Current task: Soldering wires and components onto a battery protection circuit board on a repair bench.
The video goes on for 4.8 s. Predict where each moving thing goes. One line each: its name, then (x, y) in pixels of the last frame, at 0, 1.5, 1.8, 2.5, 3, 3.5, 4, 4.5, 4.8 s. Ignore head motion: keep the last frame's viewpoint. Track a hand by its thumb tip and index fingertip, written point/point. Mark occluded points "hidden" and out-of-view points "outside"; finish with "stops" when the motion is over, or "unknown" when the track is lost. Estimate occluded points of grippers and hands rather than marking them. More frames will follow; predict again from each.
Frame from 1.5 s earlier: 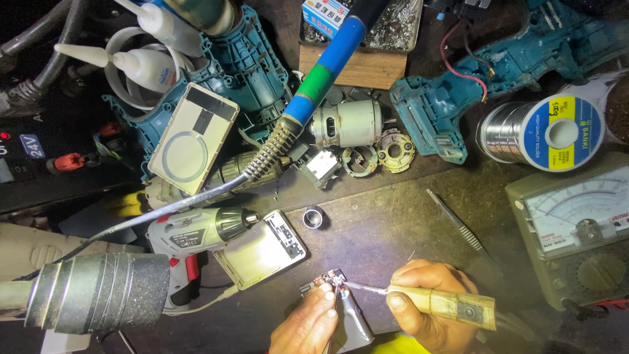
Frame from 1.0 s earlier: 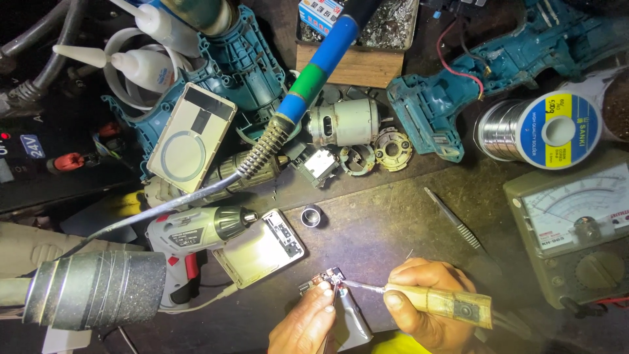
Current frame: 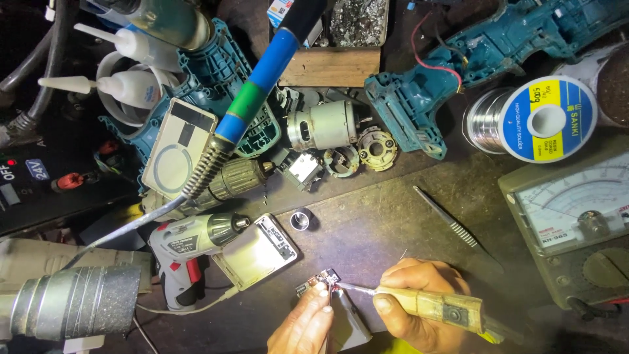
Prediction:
yellow-handled screwdriver: (413, 301) (392, 311) (408, 301) (430, 302) (421, 300) (415, 299) stops
metal tweezers: (323, 331) (335, 334) (317, 343) (323, 320) stops
left hand: (339, 317)/(330, 306) (328, 345)/(336, 330) (325, 331)/(327, 319) (329, 314)/(328, 309) stops
right hand: (380, 296)/(387, 280) (359, 308)/(358, 295) (381, 303)/(377, 283) (423, 303)/(408, 284) (401, 298)/(389, 288) (390, 297)/(386, 287) (388, 293)/(387, 286) (389, 293)/(387, 287) (383, 291)/(383, 286)

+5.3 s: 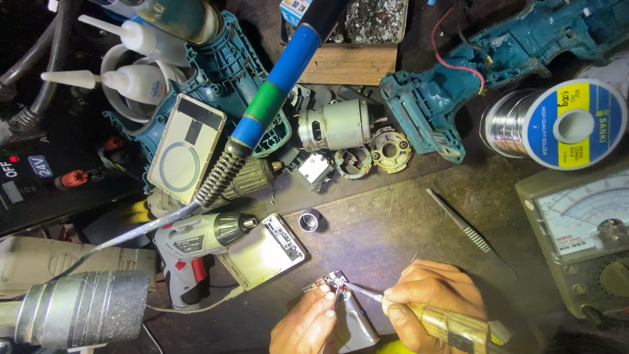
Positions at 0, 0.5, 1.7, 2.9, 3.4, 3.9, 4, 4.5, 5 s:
yellow-handled screwdriver: (421, 313) (419, 313) (423, 314) (428, 279) (376, 258) (431, 319) (425, 319) (387, 296) (381, 298)
silver battery with small circuit board: (348, 309) (348, 309) (348, 309) (348, 309) (348, 309) (348, 309) (348, 309) (342, 319) (341, 321)
metal tweezers: (328, 324) (328, 323) (326, 324) hidden hidden (323, 340) (323, 340) (321, 349) (320, 351)
right hand: (387, 303)/(390, 297) (385, 303)/(389, 295) (392, 303)/(392, 297) (463, 264)/(447, 252) (410, 222)/(404, 216) (431, 333)/(416, 302) (411, 340)/(405, 307) (334, 296)/(375, 283) (332, 292)/(367, 288)

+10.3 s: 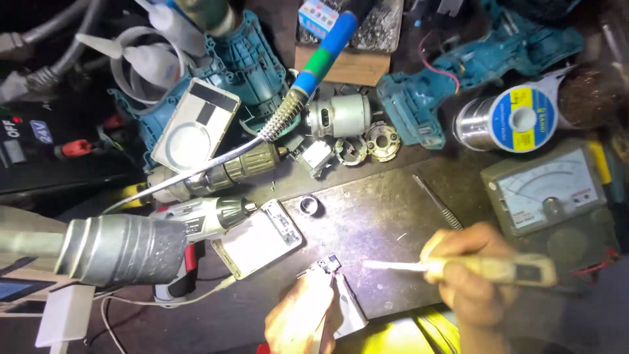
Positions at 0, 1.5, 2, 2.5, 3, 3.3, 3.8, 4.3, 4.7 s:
yellow-handled screwdriver: (462, 267) (403, 273) (403, 275) (402, 277) (407, 275) (405, 274) stops
metal tweezers: (323, 320) (322, 307) stops
left hand: (324, 298)/(326, 290) (329, 291)/(328, 284) (330, 290)/(329, 283) (328, 288)/(328, 283) (329, 288)/(330, 284) (330, 285)/(331, 285) (331, 288)/(330, 283) (329, 286)/(330, 283) (328, 283)/(329, 282)
right hand: (452, 269)/(446, 252) (382, 270)/(385, 261) (381, 272)/(385, 262) (380, 274)/(384, 264) (385, 272)/(387, 264) (382, 271)/(386, 263) (381, 269)/(385, 262) stops

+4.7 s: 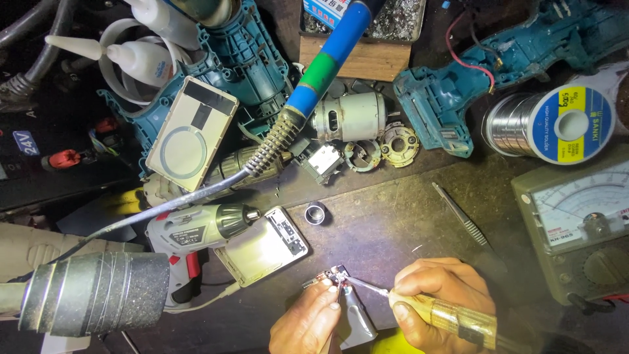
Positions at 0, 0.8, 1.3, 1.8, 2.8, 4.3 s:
yellow-handled screwdriver: (423, 307) (452, 307) (421, 306) (411, 306) (448, 312) (429, 311)
metal tweezers: (332, 326) (332, 323) (326, 313) (320, 321) (331, 307) (336, 328)
left hand: (339, 304)/(340, 304) (339, 303)/(341, 303) (320, 318)/(322, 300) (313, 334)/(311, 309) (290, 303)/(300, 281) (342, 312)/(343, 308)
right hand: (393, 301)/(402, 292) (434, 303)/(429, 289) (446, 326)/(451, 326) (442, 319)/(435, 326) (449, 323)/(451, 296) (405, 304)/(407, 293)

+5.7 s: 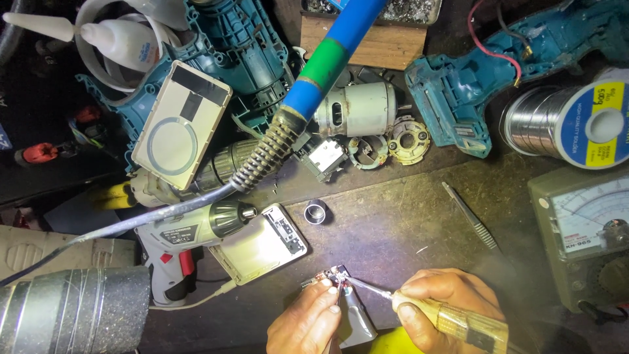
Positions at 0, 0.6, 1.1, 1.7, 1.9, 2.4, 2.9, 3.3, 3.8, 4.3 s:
yellow-handled screwdriver: (429, 311) (428, 311) (423, 310) (414, 308) (412, 314) (422, 337) (427, 306) (416, 310) (448, 300) (468, 310)
metal tweezers: (333, 325) (333, 326) (333, 326) (329, 328) (329, 328) (332, 322) (319, 320) (314, 325) (328, 318) (331, 327)
left hand: (340, 303)/(342, 306) (340, 305)/(341, 305) (341, 304)/(342, 306) (339, 309)/(340, 309) (338, 311)/(337, 311) (333, 310)/(338, 309) (314, 330)/(311, 304) (295, 331)/(308, 312) (328, 321)/(324, 299) (335, 307)/(329, 295)
right hand: (402, 302)/(406, 293) (400, 301)/(406, 293) (395, 302)/(400, 296) (378, 306)/(385, 301) (373, 304)/(383, 306) (389, 325)/(393, 320) (454, 312)/(448, 305) (452, 326)/(443, 322) (469, 320)/(461, 320) (463, 326)/(477, 307)

